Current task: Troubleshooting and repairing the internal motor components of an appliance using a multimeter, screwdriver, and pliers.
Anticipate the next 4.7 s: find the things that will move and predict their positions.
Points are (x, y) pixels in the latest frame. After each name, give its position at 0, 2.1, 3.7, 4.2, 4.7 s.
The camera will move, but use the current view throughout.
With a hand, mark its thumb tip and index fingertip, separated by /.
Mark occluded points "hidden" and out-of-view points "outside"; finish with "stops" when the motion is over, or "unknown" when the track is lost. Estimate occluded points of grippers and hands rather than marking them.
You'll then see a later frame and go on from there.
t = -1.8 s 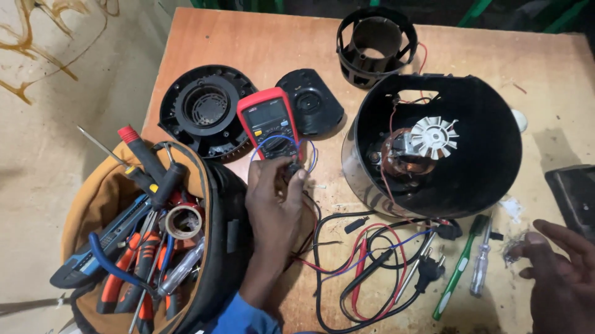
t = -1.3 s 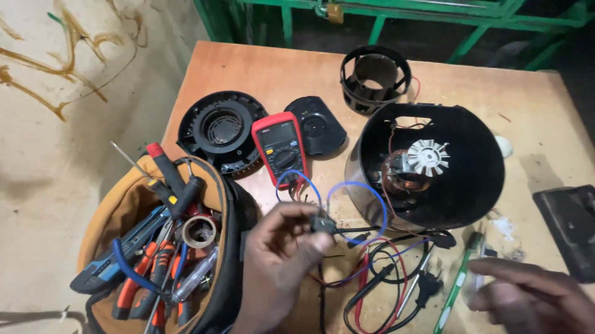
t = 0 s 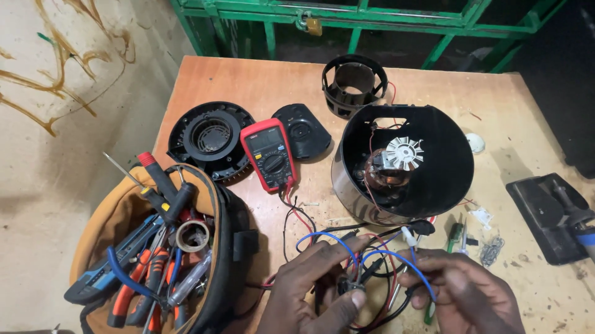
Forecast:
small black switch with blue wires: (350, 285) (279, 268) hidden (282, 259) (283, 257)
orange-handled combination pliers: (167, 308) hidden (214, 292) (356, 294) (375, 291)
left hand: (363, 292)/(367, 234) (313, 267)/(307, 267) unknown
right hand: (448, 277)/(419, 266) (162, 333)/(164, 325) (237, 321)/(237, 290) (376, 274)/(376, 264) (388, 307)/(370, 289)

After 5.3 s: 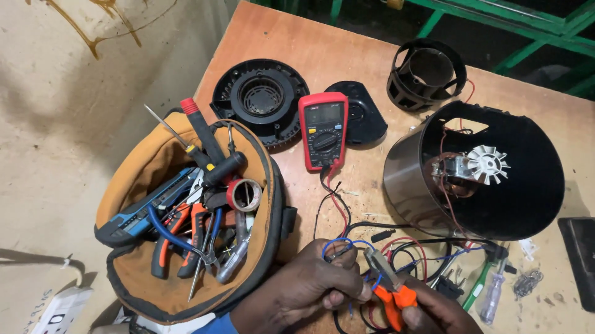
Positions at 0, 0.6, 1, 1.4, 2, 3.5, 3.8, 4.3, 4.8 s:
small black switch with blue wires: (337, 252) (333, 240) (329, 237) (326, 234) (330, 231) (364, 250) (389, 302) (382, 274) (400, 266)
orange-handled combination pliers: (393, 293) (398, 282) (402, 281) (421, 272) (423, 272) (222, 240) stops
left hand: (370, 294)/(326, 272) (367, 275)/(331, 265) (363, 274)/(323, 252) (371, 258)/(339, 238) (347, 235)/(346, 231) (359, 304)/(364, 296) (377, 308)/(343, 310) (357, 293)/(356, 293) (398, 265)/(394, 280)
right hand: (406, 307)/(380, 282) (386, 300)/(393, 275) (387, 294)/(376, 274) (411, 282)/(400, 257) (392, 303)/(383, 258) (380, 277)/(369, 272) (420, 276)/(414, 285) (466, 251)/(437, 255) (424, 246)/(397, 248)

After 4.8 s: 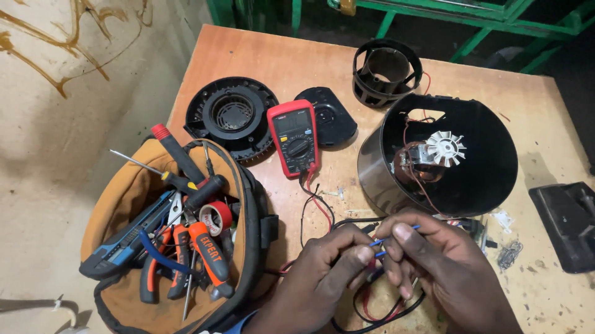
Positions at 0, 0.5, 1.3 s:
small black switch with blue wires: (377, 250) (353, 231) (345, 255)
left hand: (369, 249)/(370, 265) (344, 238)/(364, 234) (293, 189)/(296, 177)
right hand: (398, 229)/(375, 235) (361, 227)/(352, 211) (349, 270)/(337, 238)

